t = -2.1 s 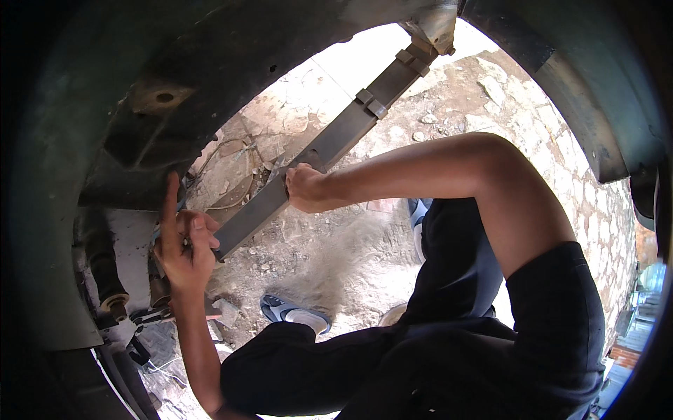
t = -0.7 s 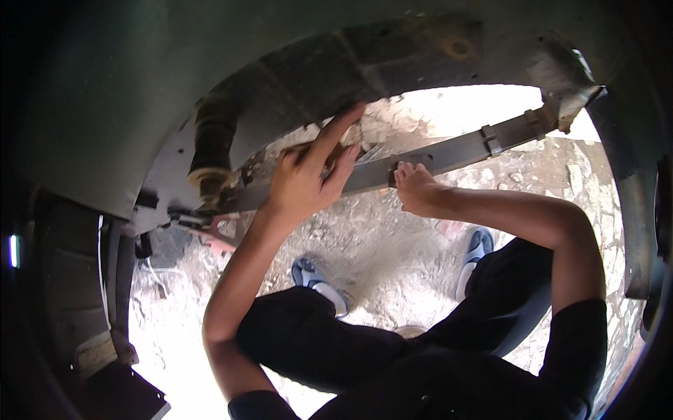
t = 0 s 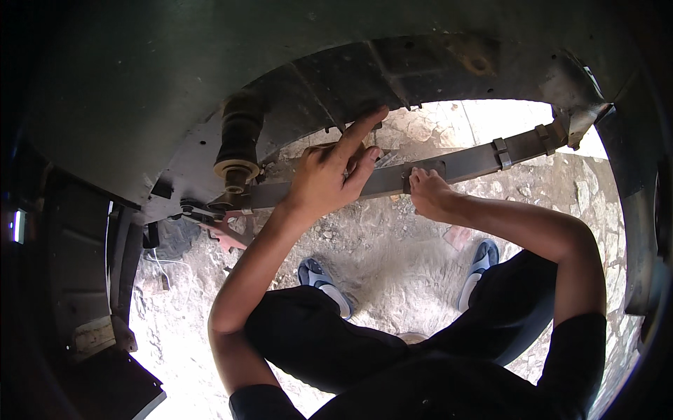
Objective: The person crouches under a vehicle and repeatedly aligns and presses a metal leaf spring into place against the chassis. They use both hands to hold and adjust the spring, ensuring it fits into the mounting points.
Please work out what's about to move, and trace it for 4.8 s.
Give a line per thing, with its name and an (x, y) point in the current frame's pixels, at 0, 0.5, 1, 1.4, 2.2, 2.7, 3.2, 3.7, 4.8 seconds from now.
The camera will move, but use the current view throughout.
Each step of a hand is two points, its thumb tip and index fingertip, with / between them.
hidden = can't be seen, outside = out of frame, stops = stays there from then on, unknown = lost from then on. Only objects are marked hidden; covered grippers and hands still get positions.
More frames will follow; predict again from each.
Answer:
small dark metal plate: (424, 174) (423, 168) (420, 174) (420, 174) (424, 174) (425, 170) (426, 173) (423, 175) (434, 161)
right hand: (417, 208)/(419, 182) (418, 198)/(417, 177) (416, 205)/(414, 178) (415, 192)/(413, 179) (415, 200)/(415, 173) (422, 208)/(411, 170) (420, 211)/(412, 173) (416, 214)/(410, 176) (427, 196)/(417, 158)

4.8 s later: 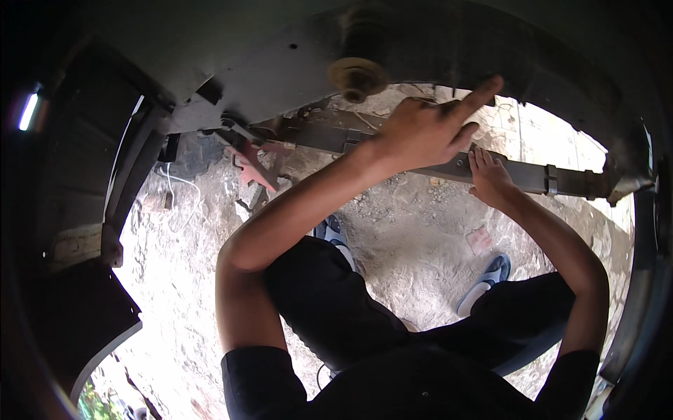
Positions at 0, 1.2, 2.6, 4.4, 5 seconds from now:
left hand: (462, 129)/(483, 81) (453, 123)/(477, 82) (451, 118)/(470, 77) (443, 116)/(462, 82) (431, 107)/(448, 76)

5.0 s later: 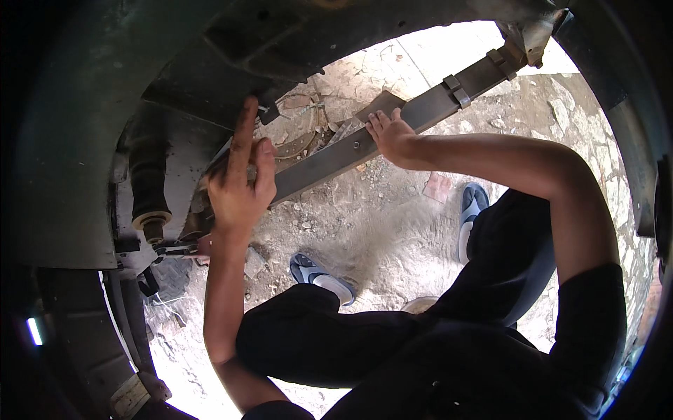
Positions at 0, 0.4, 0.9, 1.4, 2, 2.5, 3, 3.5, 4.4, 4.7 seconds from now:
small dark metal plate: (381, 110) (378, 118) (376, 117) (380, 126) (382, 129) (383, 132) (384, 126) (384, 126) (381, 127) (383, 132)
left hand: (262, 144)/(251, 108) (269, 140)/(254, 100) (267, 137)/(253, 97) (270, 137)/(256, 97) (270, 139)/(253, 99) (270, 137)/(255, 95) (270, 140)/(254, 99) (273, 138)/(252, 97) (286, 141)/(246, 98) (284, 139)/(250, 98)
right hand: (391, 164)/(369, 129) (392, 155)/(368, 132) (389, 141)/(370, 132) (399, 152)/(369, 137) (401, 174)/(369, 141) (401, 173)/(370, 140) (397, 163)/(372, 132) (392, 169)/(371, 135) stops

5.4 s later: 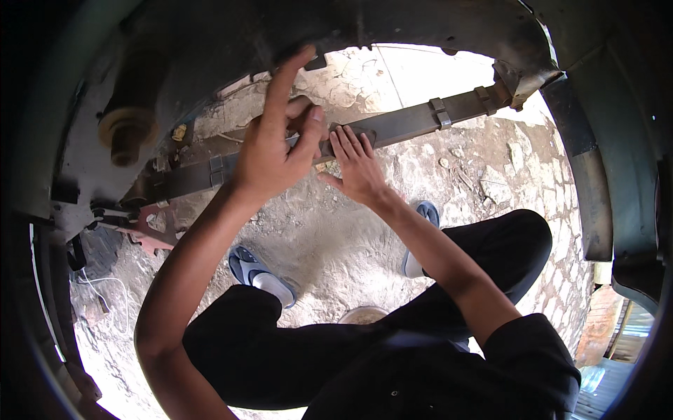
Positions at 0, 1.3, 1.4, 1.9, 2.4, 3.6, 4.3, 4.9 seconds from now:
small dark metal plate: (349, 142) (361, 131) (360, 130) hidden hidden hidden (289, 144) (287, 157)
left hand: (320, 110)/(308, 53) (337, 90)/(336, 45) (336, 89)/(338, 47) (341, 92)/(342, 50) (332, 94)/(336, 51) (335, 86)/(332, 34) (287, 82)/(263, 40) (310, 95)/(290, 51)
right hand: (324, 171)/(339, 130) (317, 148)/(335, 115) (317, 148)/(333, 116) (330, 139)/(340, 113) (282, 182)/(287, 152) (272, 166)/(276, 128) (268, 186)/(272, 139) (279, 168)/(272, 140)

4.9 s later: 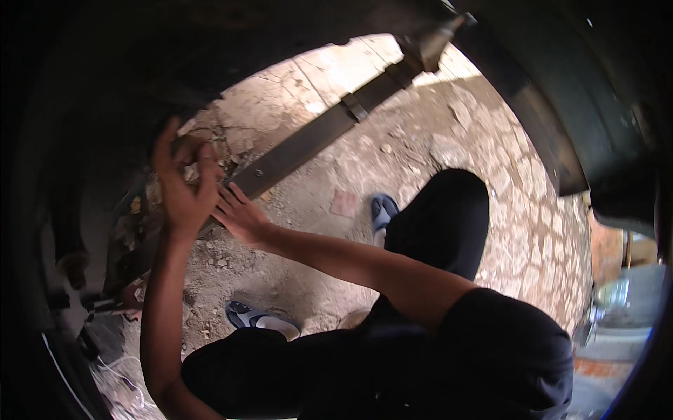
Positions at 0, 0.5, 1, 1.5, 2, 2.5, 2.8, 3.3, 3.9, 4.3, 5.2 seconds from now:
small dark metal plate: (227, 199) hidden hidden hidden (228, 199) (238, 178) (243, 171) (236, 183) hidden hidden (235, 200)
left hand: (205, 150)/(174, 117) (220, 145)/(197, 108) (212, 146)/(178, 114) (206, 149)/(169, 120) (206, 149)/(170, 123) (207, 145)/(172, 114) (206, 150)/(175, 119) (196, 155)/(162, 132) (216, 151)/(196, 129) (216, 147)/(190, 111) (209, 133)/(177, 90)
right hand: (223, 211)/(208, 188) (238, 228)/(207, 192) (229, 228)/(207, 198) unknown

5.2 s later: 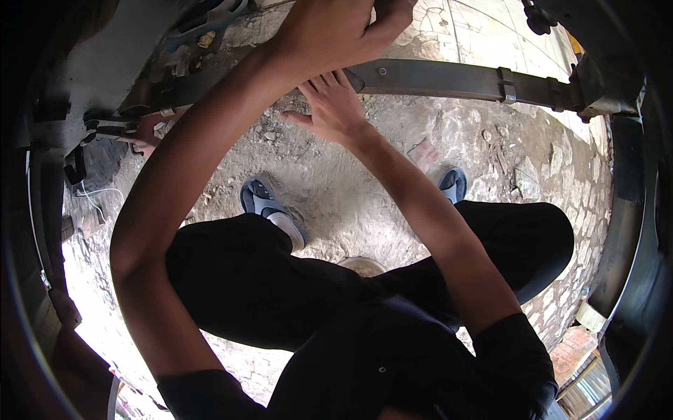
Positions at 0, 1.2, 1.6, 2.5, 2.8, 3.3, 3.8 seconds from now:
small dark metal plate: (336, 83) (342, 77) (344, 75) (356, 83) stops
left hand: outside outside outside (387, 6)/outside (381, 11)/outside stops
right hand: (284, 113)/(299, 65) (309, 90)/(324, 57) (308, 91)/(323, 58) (302, 102)/(324, 60) (302, 96)/(316, 55) (297, 100)/(315, 56) (295, 99)/(314, 54)

